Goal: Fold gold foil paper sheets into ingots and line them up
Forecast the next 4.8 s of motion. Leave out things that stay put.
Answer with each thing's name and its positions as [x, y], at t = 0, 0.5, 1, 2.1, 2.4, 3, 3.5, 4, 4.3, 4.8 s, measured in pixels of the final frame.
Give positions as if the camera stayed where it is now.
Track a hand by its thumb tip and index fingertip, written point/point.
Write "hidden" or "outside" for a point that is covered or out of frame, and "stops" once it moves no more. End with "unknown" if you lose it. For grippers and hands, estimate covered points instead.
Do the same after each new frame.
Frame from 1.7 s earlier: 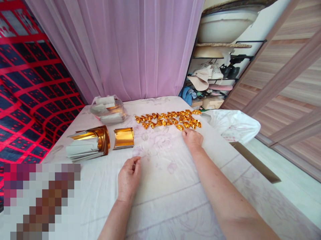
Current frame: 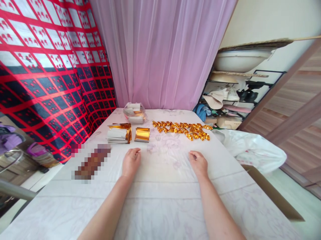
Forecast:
maroon smartphone: [93, 162] [99, 156] [93, 157] [97, 155] [98, 156] [91, 163] stops
left hand: [138, 153]/[140, 150] [104, 159]/[94, 155] [90, 151]/[99, 152] [101, 159]/[93, 155] [102, 159]/[92, 154] [140, 159]/[142, 156] [137, 158]/[140, 157] stops
right hand: [190, 154]/[188, 153] [189, 155]/[187, 155] [190, 155]/[187, 155] [189, 155]/[187, 155] [189, 155]/[187, 155] [166, 151]/[163, 149] [150, 143]/[148, 143] [150, 144]/[148, 145] [150, 145]/[148, 145] [158, 144]/[157, 143]

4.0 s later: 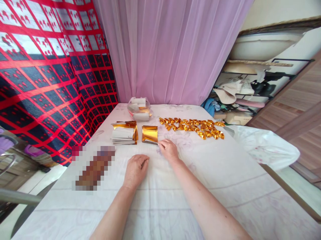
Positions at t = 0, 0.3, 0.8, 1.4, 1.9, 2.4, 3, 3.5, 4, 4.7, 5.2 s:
gold foil sheet with white back: [150, 134] [150, 134] [157, 135] [186, 153] [197, 152] [196, 152] [197, 152] [196, 152] [197, 155] [189, 164] [181, 167]
left hand: [147, 160]/[150, 159] [146, 160]/[149, 159] [146, 160]/[149, 159] [146, 160]/[148, 159] [146, 161]/[147, 159] [147, 161]/[147, 159] [147, 162]/[147, 159] [147, 162]/[147, 158] [146, 161]/[145, 155] [178, 170]/[174, 152] [165, 174]/[170, 167]
right hand: [159, 144]/[156, 144] [159, 144]/[157, 145] [169, 144]/[168, 144] [200, 153]/[198, 155] [210, 156]/[208, 155] [210, 158]/[208, 156] [210, 160]/[206, 155] [209, 160]/[204, 156] [210, 160]/[207, 158] [205, 163]/[203, 162] [195, 166]/[191, 164]

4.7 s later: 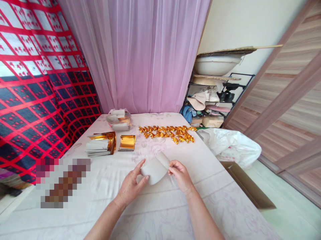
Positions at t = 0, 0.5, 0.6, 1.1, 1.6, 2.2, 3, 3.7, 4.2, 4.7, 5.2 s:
gold foil sheet with white back: [155, 169] [151, 172] [150, 173] [151, 174] [152, 181] [152, 179] [151, 180] [150, 182] stops
left hand: [146, 176]/[144, 159] [136, 181]/[142, 173] [136, 180]/[141, 175] [142, 185]/[144, 185] [147, 182]/[149, 180] [144, 180]/[146, 171] [144, 184]/[147, 170] [143, 180]/[143, 174] [143, 179]/[145, 176] [143, 178]/[142, 172] [142, 178]/[142, 180]
right hand: [170, 167]/[170, 166] [164, 170]/[161, 169] [164, 170]/[161, 169] [158, 179]/[155, 176] [157, 178]/[155, 183] [157, 177]/[155, 181] [158, 175]/[156, 178] [155, 175]/[153, 178] [155, 174]/[152, 176] stops

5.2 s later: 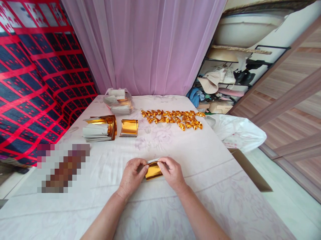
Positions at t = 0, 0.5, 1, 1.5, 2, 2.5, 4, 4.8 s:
left hand: [146, 166]/[146, 168] [145, 165]/[145, 167] [144, 165]/[145, 161] [144, 165]/[145, 161] [144, 165]/[144, 161] [143, 164]/[144, 166] stops
right hand: [160, 162]/[157, 163] [160, 163]/[157, 156] [160, 163]/[157, 158] [160, 163]/[158, 165] [160, 163]/[158, 165] [162, 162]/[160, 165] [159, 164]/[157, 165] [161, 163]/[160, 165]

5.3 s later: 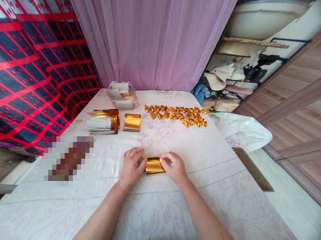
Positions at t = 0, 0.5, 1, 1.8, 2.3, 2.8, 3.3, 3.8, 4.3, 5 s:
right hand: [163, 159]/[161, 161] [162, 159]/[160, 157] [162, 159]/[159, 160] [163, 159]/[157, 159] [163, 160]/[158, 160] [157, 162]/[155, 165] [158, 165]/[157, 169] stops

